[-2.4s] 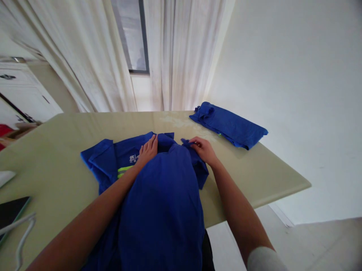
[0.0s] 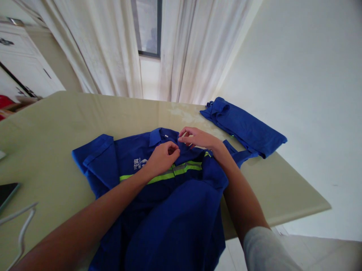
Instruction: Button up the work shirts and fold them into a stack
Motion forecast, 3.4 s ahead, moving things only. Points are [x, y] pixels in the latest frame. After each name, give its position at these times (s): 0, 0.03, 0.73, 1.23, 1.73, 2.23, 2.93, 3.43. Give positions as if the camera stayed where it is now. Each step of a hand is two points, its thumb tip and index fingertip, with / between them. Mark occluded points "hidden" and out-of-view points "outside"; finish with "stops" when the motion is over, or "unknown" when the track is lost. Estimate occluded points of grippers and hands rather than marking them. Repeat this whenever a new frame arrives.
left hand: [180, 152]/[179, 152] [181, 152]/[179, 152] [187, 159]/[188, 156] [156, 148]/[158, 136] [146, 132]/[148, 130] [132, 120]/[141, 120] [139, 131]/[146, 124] [163, 139]/[164, 132]
right hand: [178, 141]/[179, 138] [178, 142]/[179, 138] [181, 140]/[177, 128] [187, 127]/[182, 124] [185, 153]/[180, 142] [191, 151]/[179, 145] [177, 136]/[176, 138] [181, 137]/[180, 127]

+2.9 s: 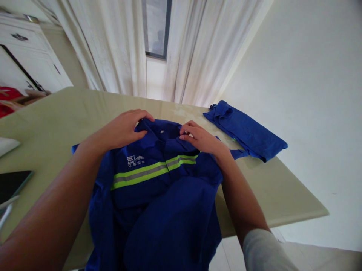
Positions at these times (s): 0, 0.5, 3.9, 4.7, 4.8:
blue work shirt with reflective stripe: [157, 192] [158, 193] [167, 193] [161, 180] [161, 179]
left hand: [146, 129]/[153, 122] [168, 138]/[169, 131] [149, 239]/[150, 229] [163, 143]/[161, 135] [163, 138]/[160, 133]
right hand: [181, 135]/[181, 137] [184, 137]/[184, 127] [237, 269]/[222, 222] [176, 139]/[176, 134] [178, 139]/[176, 134]

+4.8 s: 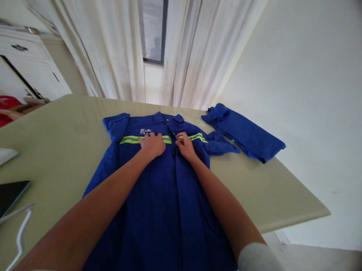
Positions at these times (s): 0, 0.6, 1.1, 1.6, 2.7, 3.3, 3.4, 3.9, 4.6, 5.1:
blue work shirt with reflective stripe: [161, 184] [161, 183] [162, 180] [160, 181] [161, 187] [160, 187] [161, 187] [161, 189] [160, 180] [158, 176]
left hand: [162, 142]/[159, 138] [165, 140]/[168, 135] [169, 133]/[168, 133] [167, 131]/[167, 133] [176, 145]/[173, 148] [176, 143]/[173, 148] [175, 142]/[172, 148] [177, 141]/[173, 147] [173, 145]/[173, 145] [172, 137]/[168, 142]
right hand: [177, 143]/[175, 138] [179, 141]/[173, 140] [169, 138]/[172, 136] [169, 135]/[169, 136] [172, 155]/[172, 154] [174, 152]/[174, 153] [174, 152]/[173, 153] [173, 153]/[175, 154] [175, 149]/[174, 145] [178, 156]/[175, 152]

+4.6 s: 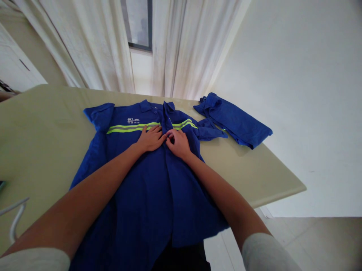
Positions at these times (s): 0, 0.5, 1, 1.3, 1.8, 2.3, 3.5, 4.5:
blue work shirt with reflective stripe: [154, 172] [152, 168] [149, 171] [147, 170] [148, 169] [148, 167] [140, 151] [138, 150]
left hand: [165, 136]/[166, 137] [164, 128]/[160, 134] [165, 141]/[164, 140] [167, 142]/[161, 147] [166, 140]/[160, 146] [163, 141]/[167, 141] [165, 147]/[164, 154] [169, 149]/[170, 148]
right hand: [167, 141]/[166, 137] [170, 147]/[168, 143] [164, 160]/[166, 155] [167, 155]/[166, 156] [166, 152]/[168, 153] [168, 150]/[171, 150] [165, 170]/[169, 164] [166, 153]/[172, 157]

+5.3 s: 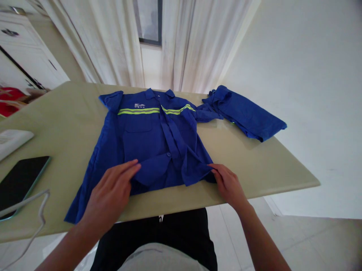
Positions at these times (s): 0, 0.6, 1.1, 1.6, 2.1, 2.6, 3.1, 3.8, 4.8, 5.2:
blue work shirt with reflective stripe: [148, 139] [149, 147] [149, 148] [148, 150] [152, 147] [151, 144] stops
left hand: [131, 180]/[142, 165] [170, 192]/[176, 187] [174, 200]/[181, 194] [166, 182]/[170, 174] [176, 147]/[180, 139] [172, 165]/[174, 162] [173, 160]/[176, 161] [172, 161]/[176, 162] [172, 158]/[179, 152] [173, 156]/[178, 154]
right hand: [212, 170]/[205, 166] [202, 194]/[195, 175] [201, 187]/[195, 184] [187, 192]/[182, 173] [174, 150]/[182, 150] [179, 148]/[181, 144] [184, 161]/[181, 155] [183, 163]/[183, 155] [179, 154]/[181, 147] [179, 153]/[183, 149]

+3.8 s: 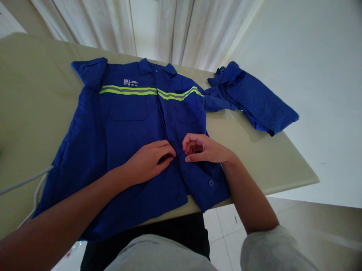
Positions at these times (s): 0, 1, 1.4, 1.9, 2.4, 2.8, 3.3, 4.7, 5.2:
left hand: [171, 158]/[175, 158] [171, 155]/[180, 148] [172, 154]/[179, 151] [170, 155]/[174, 155] [171, 154]/[175, 156] [172, 153]/[174, 155] [171, 152]/[173, 155] [170, 149]/[172, 151] [174, 153]/[170, 155]
right hand: [186, 163]/[186, 152] [181, 152]/[184, 142] [182, 150]/[186, 145] [179, 160]/[178, 155] [180, 155]/[178, 156] [179, 155]/[178, 155] [179, 156]/[177, 156] [176, 152]/[176, 151] [176, 155]/[178, 156]

